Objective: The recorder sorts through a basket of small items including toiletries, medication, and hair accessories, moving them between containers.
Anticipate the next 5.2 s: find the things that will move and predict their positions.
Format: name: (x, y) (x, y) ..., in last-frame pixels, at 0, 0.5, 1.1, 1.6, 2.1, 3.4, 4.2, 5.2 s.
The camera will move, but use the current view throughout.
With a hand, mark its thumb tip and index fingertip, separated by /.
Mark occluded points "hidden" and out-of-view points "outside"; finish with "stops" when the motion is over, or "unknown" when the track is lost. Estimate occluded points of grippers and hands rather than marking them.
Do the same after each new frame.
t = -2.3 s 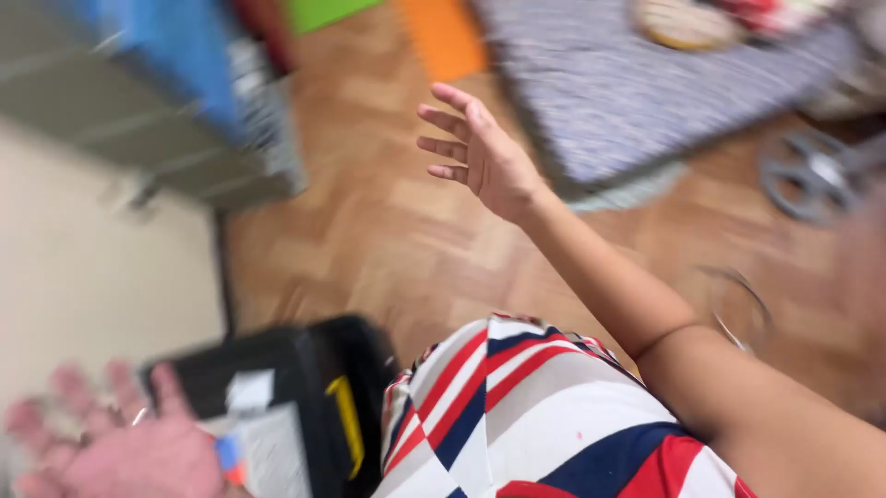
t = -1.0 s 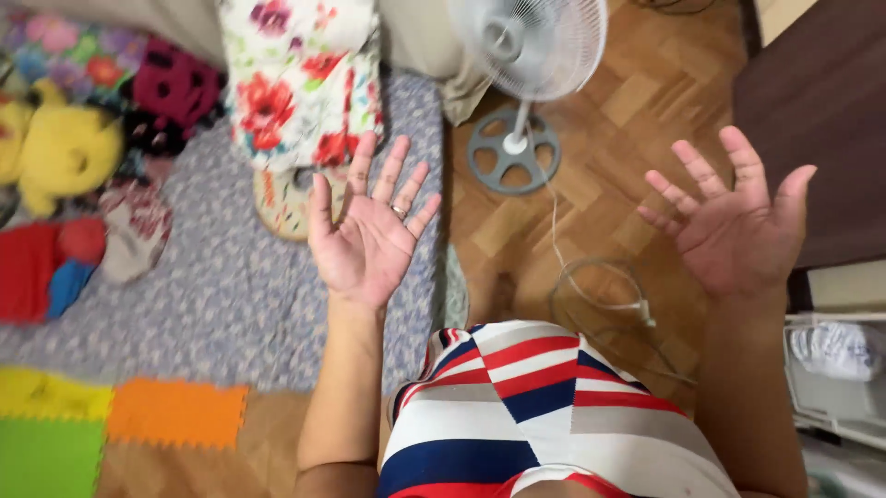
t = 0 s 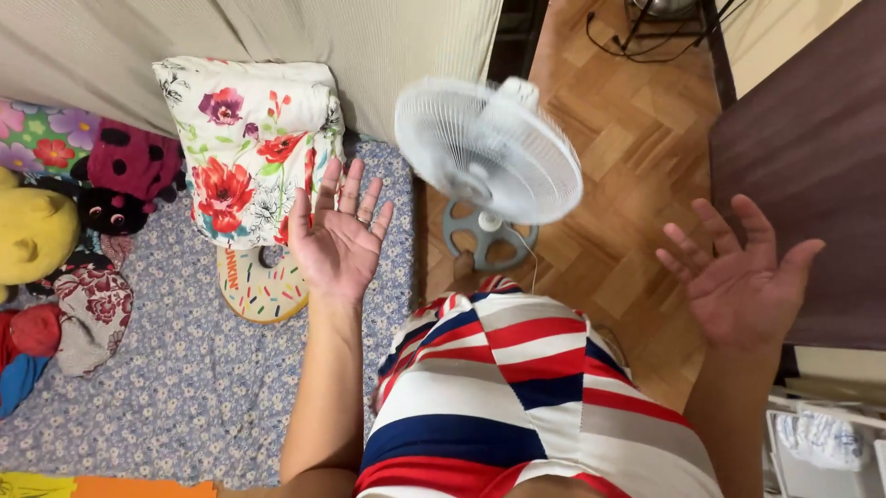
left hand: (299, 192)/(337, 162) (332, 177)/(362, 152) (247, 239)/(272, 205) (293, 436)/(286, 394) outside outside outside outside
right hand: (822, 241)/(735, 209) (778, 217)/(689, 183) (636, 157)/(561, 145) (476, 220)/(431, 241) (406, 264)/(424, 284) (409, 349)/(430, 341) outside outside

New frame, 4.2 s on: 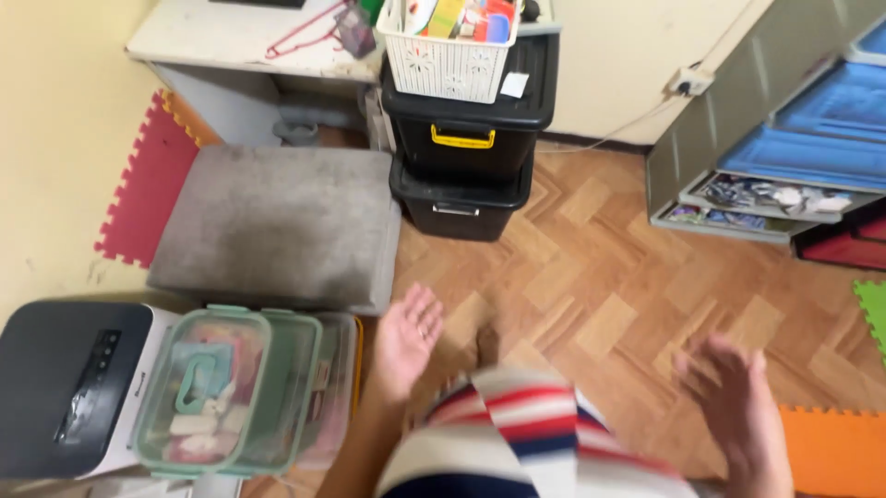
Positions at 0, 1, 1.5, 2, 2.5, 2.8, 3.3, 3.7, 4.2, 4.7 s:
orange and blue combs: (498, 21) outside outside outside (600, 99) (594, 83) hidden hidden hidden hidden
white lotion bottle with orange cap: hidden (461, 16) (461, 16) (461, 16) (461, 16) (461, 16) (467, 11) (441, 30) (325, 61) (309, 40)
small bottle with light blue cap: hidden hidden hidden hidden hidden (513, 167) (541, 71) (520, 45) outside (402, 37)
left hand: (405, 296)/(416, 280) (507, 15)/outside (349, 26)/(330, 20) (550, 28)/outside (523, 90)/(527, 84) (529, 76)/(522, 71) (483, 2)/outside (447, 27)/outside (330, 47)/(303, 37) (311, 35)/(290, 19)
right hand: (758, 345)/(708, 331) outside (550, 45)/(549, 39) outside (595, 101)/(604, 92) (612, 75)/(621, 64) (517, 1)/outside outside outside outside

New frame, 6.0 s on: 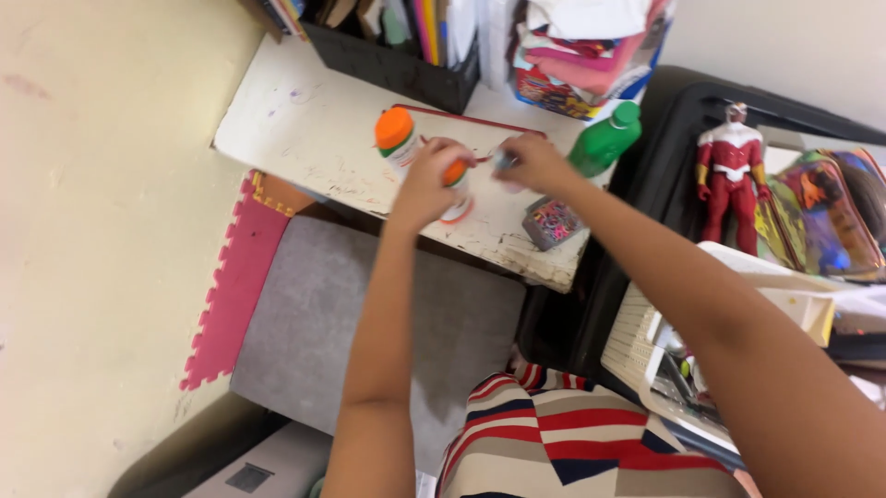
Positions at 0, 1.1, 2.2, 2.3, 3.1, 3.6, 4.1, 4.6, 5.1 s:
white lotion bottle with orange cap: (454, 188) (446, 177) (527, 217) stops
small bottle with light blue cap: (505, 166) (593, 227) stops
green plastic bottle: (604, 141) (502, 157) (602, 189) stops
yellow and white carton: (800, 307) (800, 307) outside outside (869, 352) outside (761, 195) (768, 192) (768, 192)
small clear plastic bag: hidden hidden hidden hidden hidden hidden (811, 341) (811, 341) (771, 291)
left hand: (455, 190)/(466, 162) (465, 162)/(464, 132) outside/(862, 230) outside/(864, 241) (746, 309)/(722, 231) (814, 316)/(760, 239) (648, 240)/(633, 220) (656, 269)/(651, 255) (743, 290)/(746, 276)
right hand: (497, 176)/(500, 153) (507, 159)/(511, 104) (818, 339)/outside (791, 324)/(878, 251) (811, 271)/(804, 254) (801, 293)/(831, 257) (696, 169)/(731, 122) (735, 211)/(721, 195) (737, 311)/(740, 286)

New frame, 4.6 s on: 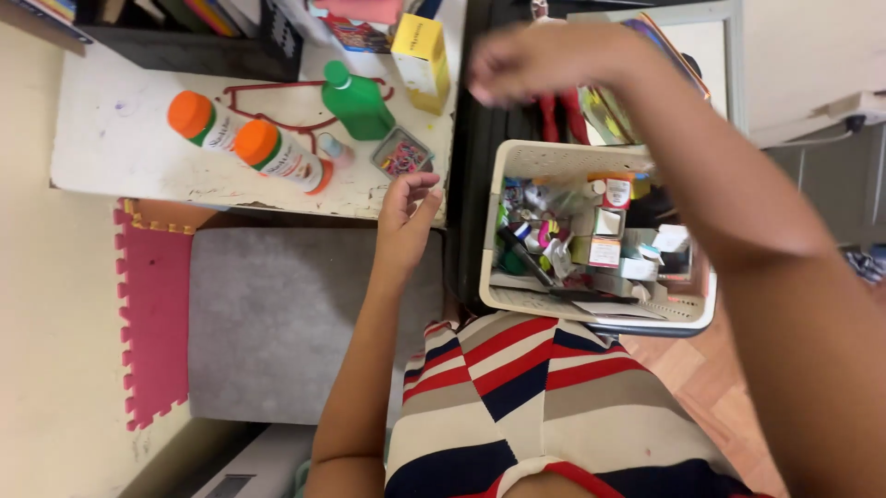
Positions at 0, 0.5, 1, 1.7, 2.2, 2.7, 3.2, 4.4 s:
small clear plastic bag: (561, 198) (552, 179) (569, 193) (553, 222) (543, 219) (676, 252) outside outside
small yellow-green sachet: hidden hidden (576, 187) (555, 186) (562, 201) (674, 245) outside outside
left hand: (437, 193)/(434, 179) (504, 188)/(502, 174) (558, 203)/(545, 181) (521, 188)/(539, 193) (560, 228)/(542, 200) (638, 269)/(628, 244) outside outside
right hand: (488, 108)/(486, 94) (557, 206)/(558, 180) (606, 177)/(600, 162) (601, 211)/(597, 194) (571, 201)/(588, 183) (705, 254)/(724, 245) outside outside

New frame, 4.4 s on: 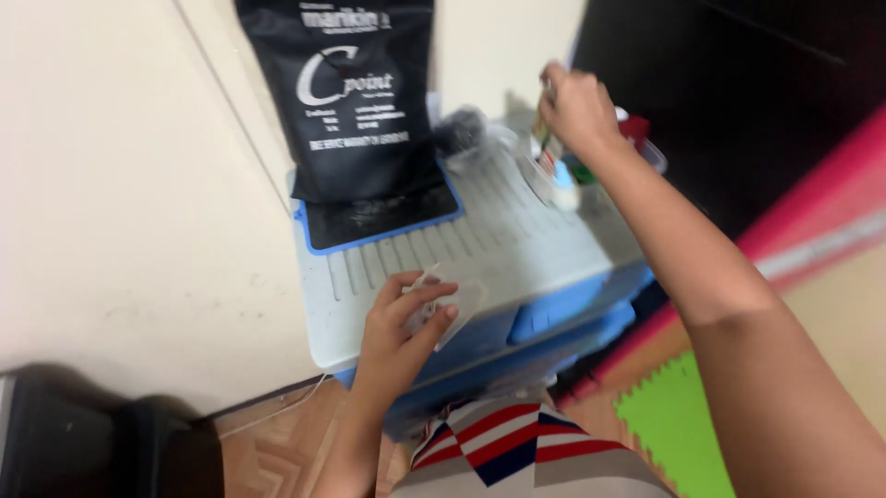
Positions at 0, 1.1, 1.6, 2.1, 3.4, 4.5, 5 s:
small clear plastic bag: (446, 304) (344, 436) outside outside outside outside hidden
left hand: (450, 311)/(450, 288) (297, 440)/(244, 408) outside outside outside outside outside
right hand: (544, 91)/(546, 74) (338, 401)/(325, 372) outside outside outside outside outside

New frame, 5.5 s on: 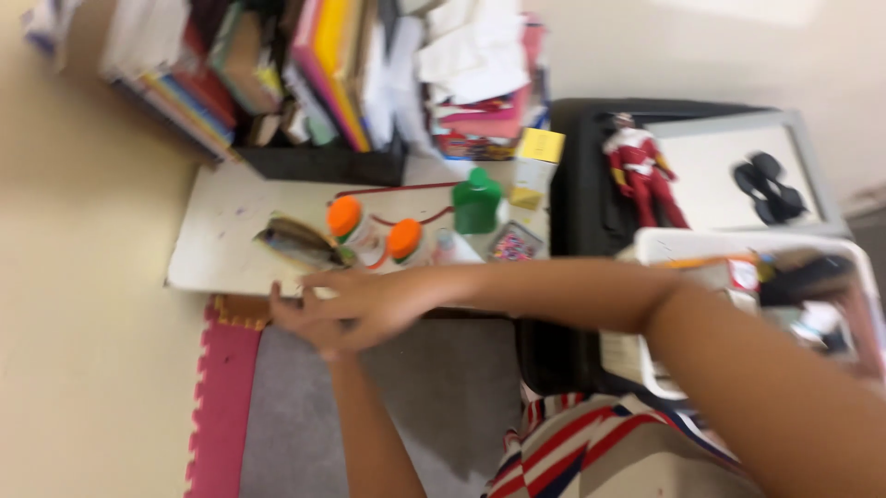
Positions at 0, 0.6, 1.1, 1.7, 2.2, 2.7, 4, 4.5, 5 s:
small metal scissors: hidden hidden hidden hidden (666, 258) (798, 249) (572, 270) (582, 279) (581, 271)
left hand: (309, 283)/(284, 281) (663, 282)/(635, 227) (686, 284)/(679, 239) (664, 266)/(654, 249) (675, 271)/(671, 255) (732, 256)/(742, 249) (567, 266)/(558, 255) (582, 277)/(573, 264) (682, 280)/(676, 252)
right hand: (337, 353)/(296, 322) (719, 149)/(712, 147) (840, 237)/(827, 227) (719, 308)/(686, 296) (669, 264)/(658, 258) (778, 228)/(767, 206) (661, 293)/(640, 244) (679, 300)/(641, 272) (665, 295)/(637, 270)

